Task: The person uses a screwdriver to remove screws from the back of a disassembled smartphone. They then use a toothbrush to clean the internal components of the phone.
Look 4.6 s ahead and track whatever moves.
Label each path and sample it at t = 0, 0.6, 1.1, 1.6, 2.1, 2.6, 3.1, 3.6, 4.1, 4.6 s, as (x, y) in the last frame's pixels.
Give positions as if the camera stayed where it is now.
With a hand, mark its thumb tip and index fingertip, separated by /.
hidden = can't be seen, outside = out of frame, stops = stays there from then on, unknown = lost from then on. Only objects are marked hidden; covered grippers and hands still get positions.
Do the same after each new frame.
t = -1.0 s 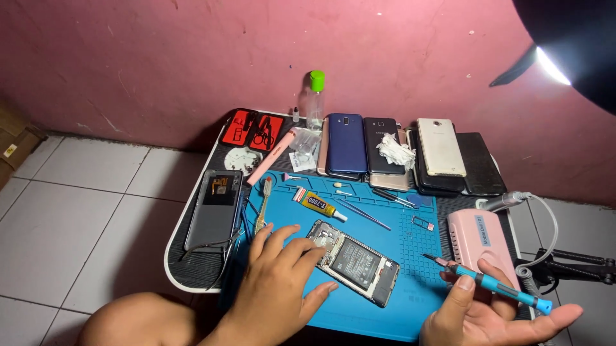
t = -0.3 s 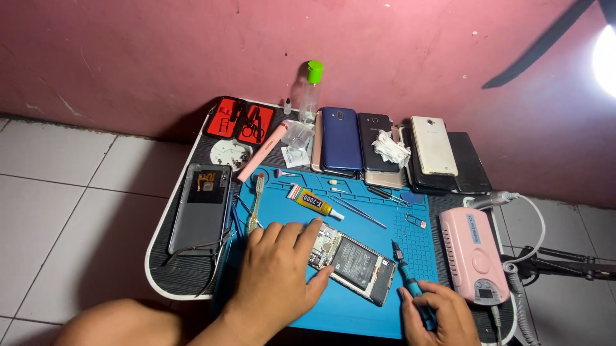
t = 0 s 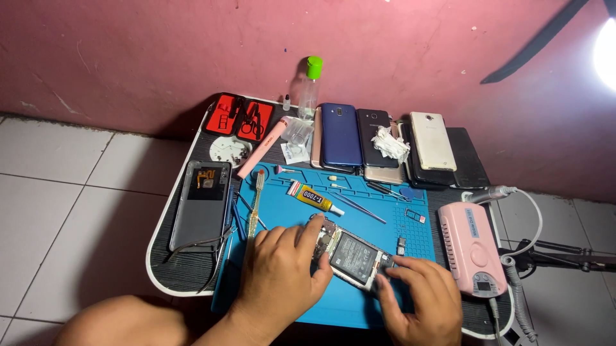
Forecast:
amber toothbrush: (255, 209) (255, 209) (255, 209) (255, 209) (239, 205) (338, 238) (325, 263) (284, 247) (262, 193) (262, 193)
silver motherboard cover plate: (325, 240) (288, 221) (290, 214) stops
opened smartphone with exposed battery: (353, 258) (335, 256) (341, 253) (341, 253) (341, 253) (341, 253) (341, 253) (341, 253) (341, 253) (348, 252)
tiny phone component: hidden hidden (199, 176) (199, 172) (249, 229) (298, 220) (306, 230) (232, 194) (287, 225) (320, 226)
left hand: (324, 256)/(322, 216) (296, 234)/(278, 206) (197, 181)/(193, 171) (194, 175)/(195, 173) (241, 219)/(237, 226) (284, 215)/(290, 218) (296, 231)/(299, 226) (231, 197)/(221, 194) (277, 223)/(278, 215) (311, 238)/(317, 224)
right hand: (379, 277)/(390, 271) (371, 238)/(378, 224) (364, 235)/(369, 226) (368, 232)/(374, 223) (256, 224)/(264, 231) (358, 258)/(333, 274) (339, 292)/(317, 297) (292, 274)/(292, 251) (286, 235)/(298, 235) (357, 285)/(374, 245)

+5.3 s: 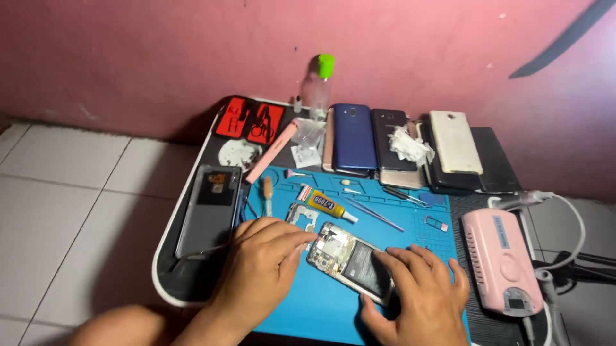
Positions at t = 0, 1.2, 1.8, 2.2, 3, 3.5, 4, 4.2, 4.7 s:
opened smartphone with exposed battery: (354, 263) (356, 256) (355, 253) (354, 253) (340, 252) stops
tiny phone component: (317, 239) (330, 247) hidden hidden hidden hidden hidden hidden hidden
left hand: (298, 246)/(317, 236) (329, 251)/(330, 248) (330, 256)/(339, 253) (337, 248)/(348, 226) (340, 252)/(350, 229) (307, 293)/(308, 258) (316, 330)/(322, 265) (322, 330)/(324, 264) (328, 332)/(329, 259)
right hand: (364, 303)/(379, 254) (367, 290)/(374, 257) (355, 287)/(360, 264) (361, 265)/(359, 252) (337, 257)/(337, 243) (343, 245)/(342, 244) (335, 254)/(335, 253) stops

